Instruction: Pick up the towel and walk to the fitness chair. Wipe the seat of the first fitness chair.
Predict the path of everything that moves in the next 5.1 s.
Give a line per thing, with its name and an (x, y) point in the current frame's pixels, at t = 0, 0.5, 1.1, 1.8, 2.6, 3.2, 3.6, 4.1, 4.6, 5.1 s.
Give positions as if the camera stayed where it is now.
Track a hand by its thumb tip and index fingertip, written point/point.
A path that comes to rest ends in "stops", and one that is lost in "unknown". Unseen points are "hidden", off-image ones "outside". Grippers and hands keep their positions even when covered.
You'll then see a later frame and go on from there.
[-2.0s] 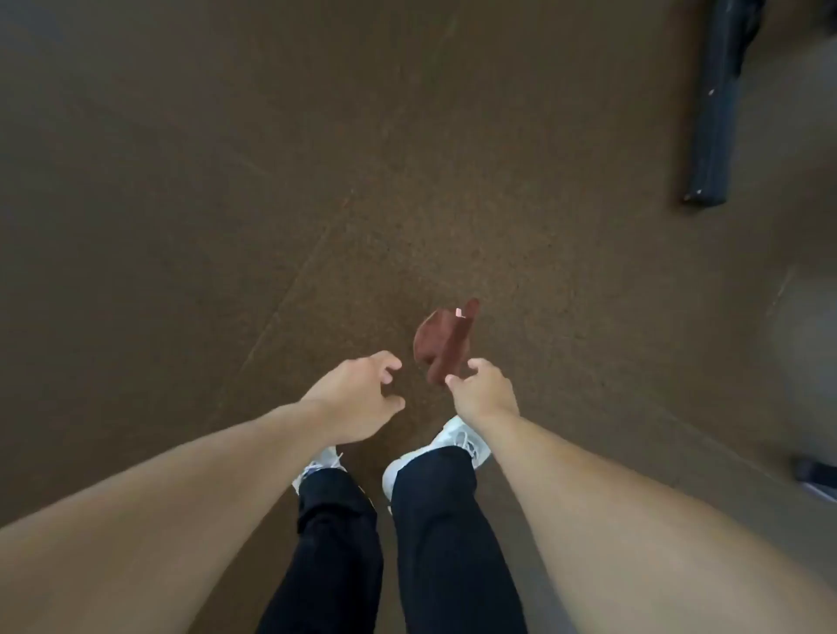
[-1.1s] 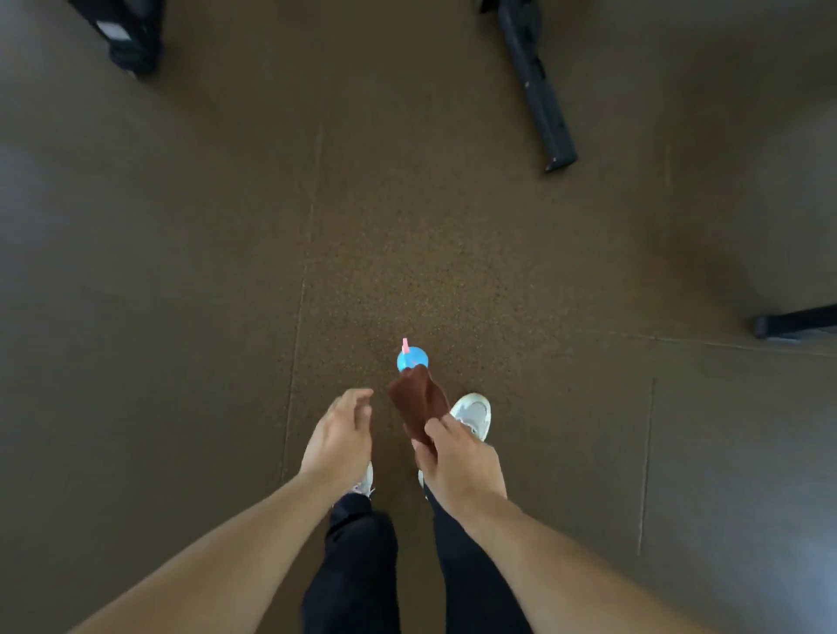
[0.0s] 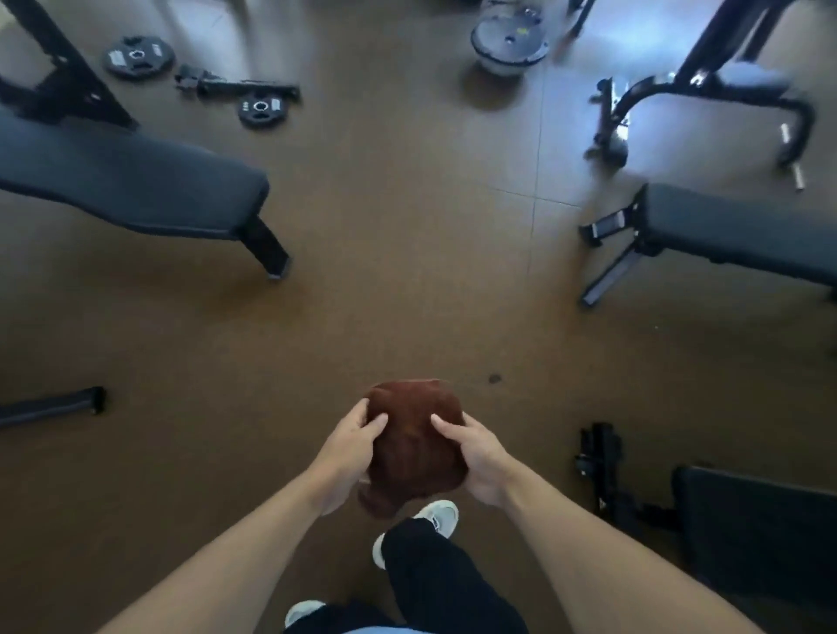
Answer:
brown towel: (412, 444) (566, 431) (786, 450) (760, 535) (775, 592) (741, 576) (734, 574) (759, 577) (792, 581) (811, 513)
left hand: (383, 409)/(394, 398) (548, 396)/(539, 397) (774, 417)/(781, 414) (762, 477)/(790, 497) (811, 555)/(834, 585) (804, 557)/(826, 579) (759, 556)/(776, 584) (779, 551)/(803, 583) (820, 515)/outside (836, 526)/outside
right hand: (432, 418)/(422, 411) (596, 422)/(587, 430) (829, 474)/(811, 487) (758, 516)/(784, 558) (805, 598)/(810, 630) (773, 578)/(767, 606) (762, 606)/(739, 606) (776, 572)/(781, 601) (813, 578)/(817, 611) (809, 521)/(816, 549)

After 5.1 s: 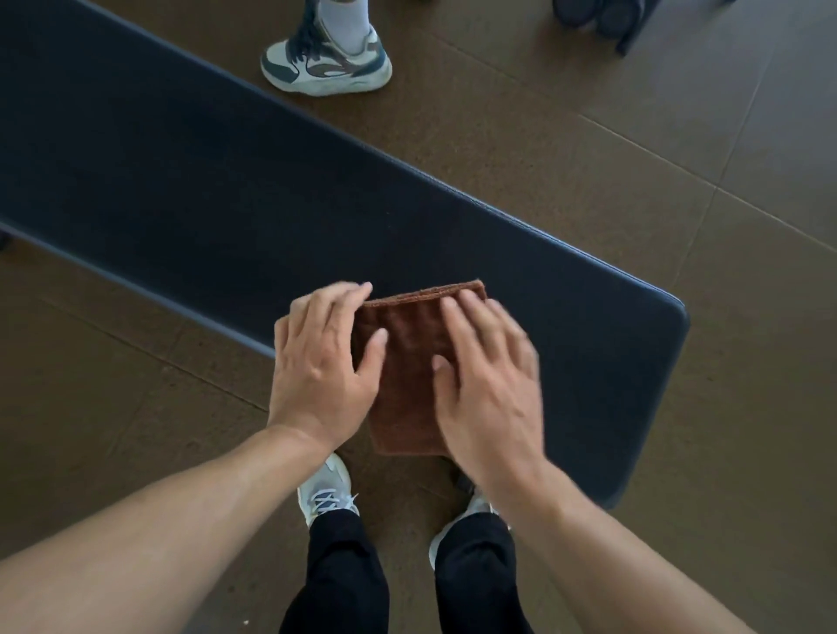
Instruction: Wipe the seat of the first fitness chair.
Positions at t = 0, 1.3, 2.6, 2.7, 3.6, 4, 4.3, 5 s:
brown towel: (421, 369) (522, 339) (457, 265) (460, 224) (379, 279) (535, 254) (616, 309) (591, 268)
left hand: (381, 330)/(366, 287) (477, 344)/(450, 283) (337, 335)/(314, 278) (323, 331)/(295, 281) (304, 304)/(294, 251) (448, 286)/(444, 224) (527, 372)/(478, 233) (529, 382)/(475, 237)
right hand: (439, 357)/(454, 304) (552, 340)/(615, 267) (388, 287)/(412, 213) (386, 208)/(436, 151) (303, 335)/(299, 267) (487, 271)/(501, 215) (607, 271)/(620, 255) (549, 231)/(535, 223)

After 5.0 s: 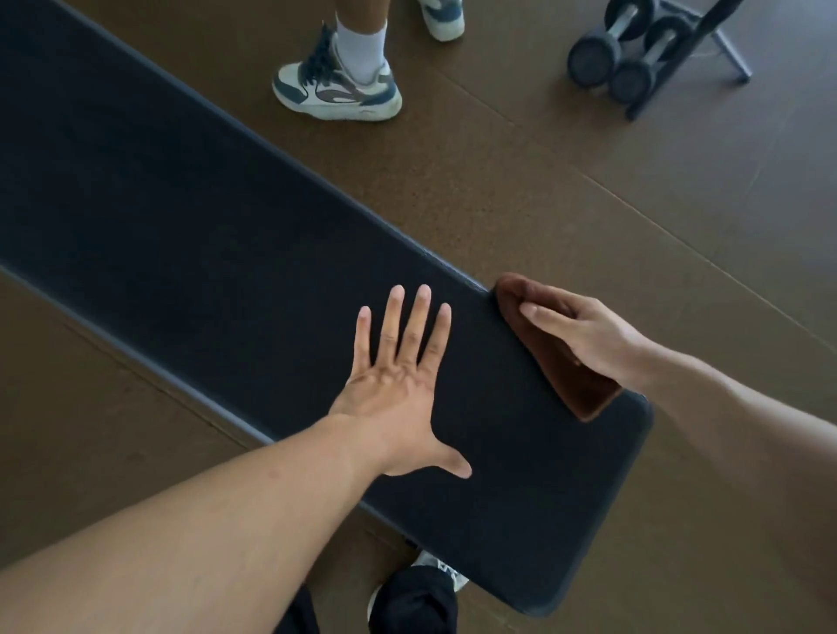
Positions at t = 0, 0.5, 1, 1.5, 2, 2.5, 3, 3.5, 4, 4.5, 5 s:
brown towel: (556, 350) (464, 275) (618, 461) (517, 554) (377, 463) (373, 451) (96, 276) (381, 452) (388, 268) (389, 254) (289, 186)
left hand: (473, 467)/(437, 304) (475, 469)/(435, 303) (477, 469)/(443, 300) (469, 467)/(447, 307) (212, 535)/(175, 477) (186, 507)/(159, 435) (121, 506)/(70, 431) (164, 449)/(168, 366) (250, 393)/(232, 297) (246, 393)/(230, 294) (172, 371)/(154, 290)
right hand: (517, 306)/(504, 295) (427, 252)/(413, 235) (629, 433)/(655, 406) (476, 614)/(492, 541) (334, 495)/(298, 447) (361, 493)/(317, 447) (101, 333)/(15, 269) (330, 458)/(375, 392) (333, 253)/(380, 207) (367, 226)/(393, 191) (226, 162)/(267, 124)

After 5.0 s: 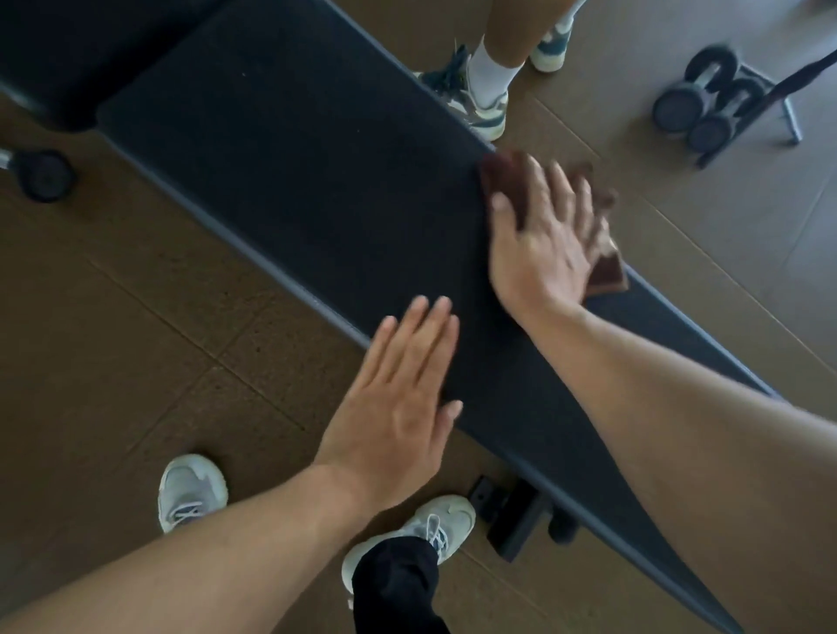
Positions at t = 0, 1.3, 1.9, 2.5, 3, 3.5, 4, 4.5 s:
brown towel: (552, 222) (572, 229) (308, 225) (276, 224) (164, 143) (357, 298) (251, 48) (512, 173)
left hand: (458, 397)/(444, 316) (407, 381)/(392, 262) (140, 386)/(130, 288) (124, 298)/(76, 195) (147, 345)/(88, 249) (161, 283)/(128, 189) (149, 151)/(86, 58) (281, 198)/(192, 64)
right hand: (504, 194)/(531, 160) (573, 192)/(579, 193) (256, 269)/(261, 202) (289, 301)/(233, 264) (191, 232)/(139, 199) (355, 361)/(285, 290) (202, 53)/outside (497, 132)/(521, 154)

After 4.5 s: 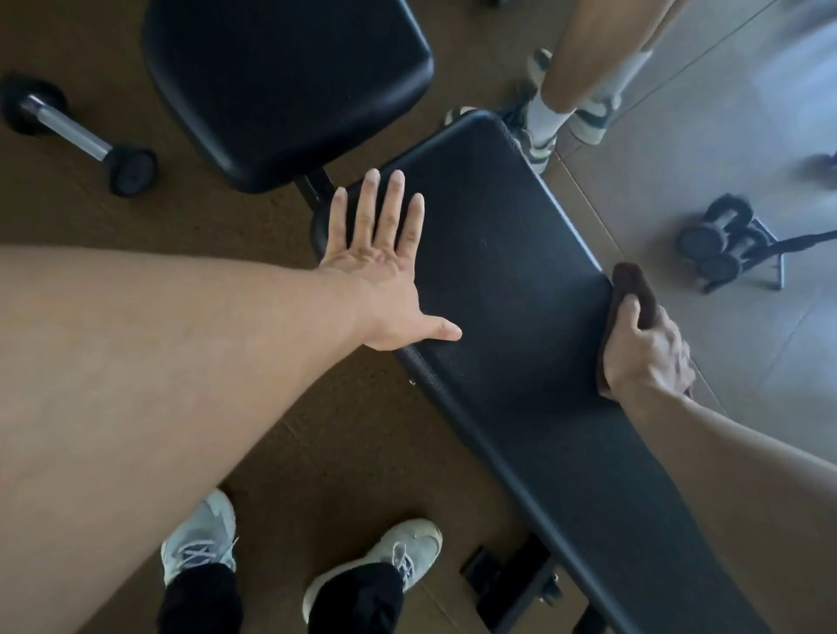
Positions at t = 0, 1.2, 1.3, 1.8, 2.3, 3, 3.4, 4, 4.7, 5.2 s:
brown towel: (630, 324) (523, 174) (533, 190) (619, 312) (500, 104) outside (219, 24) (185, 19) outside outside
left hand: (462, 322)/(411, 186) (475, 347)/(481, 162) (480, 347)/(486, 162) (468, 342)/(480, 161) (364, 194)/(390, 110) outside (101, 84)/(106, 24) outside/(9, 59) outside outside
right hand: (635, 295)/(634, 304) (525, 131)/(512, 151) (541, 159)/(531, 176) (625, 270)/(612, 276) (511, 47)/(502, 77) outside (172, 90)/(141, 24) (104, 74)/(143, 86) outside outside

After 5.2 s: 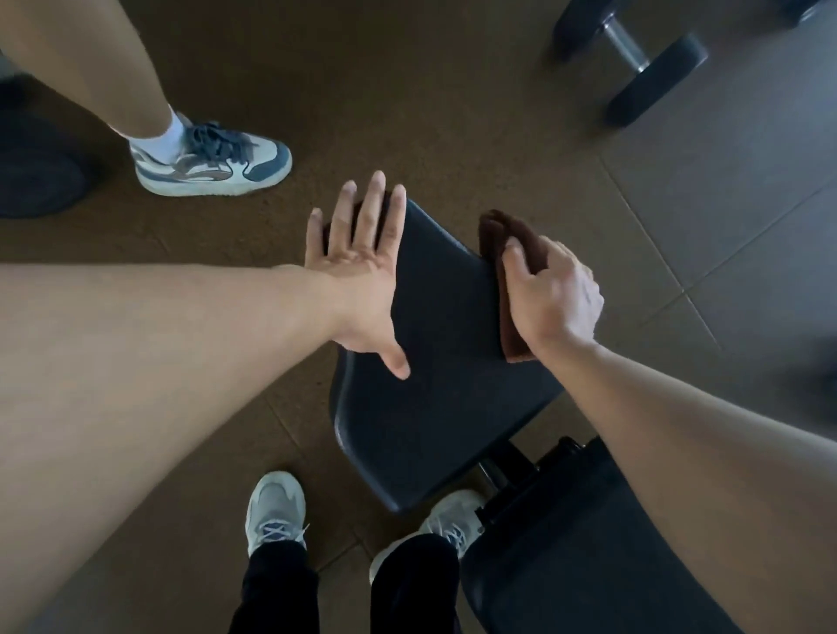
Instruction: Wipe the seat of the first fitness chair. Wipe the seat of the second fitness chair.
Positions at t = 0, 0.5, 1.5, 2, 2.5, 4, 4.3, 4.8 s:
brown towel: (518, 281) (555, 310) (537, 302) (368, 320) (370, 436) outside outside outside
left hand: (417, 371)/(390, 184) (420, 379)/(397, 177) (412, 377)/(404, 194) (305, 540)/(256, 468) (295, 608)/(259, 540) outside outside outside
right hand: (515, 231)/(513, 241) (579, 276)/(567, 280) (567, 283)/(571, 272) (320, 392)/(318, 347) (379, 522)/(374, 488) outside outside unknown

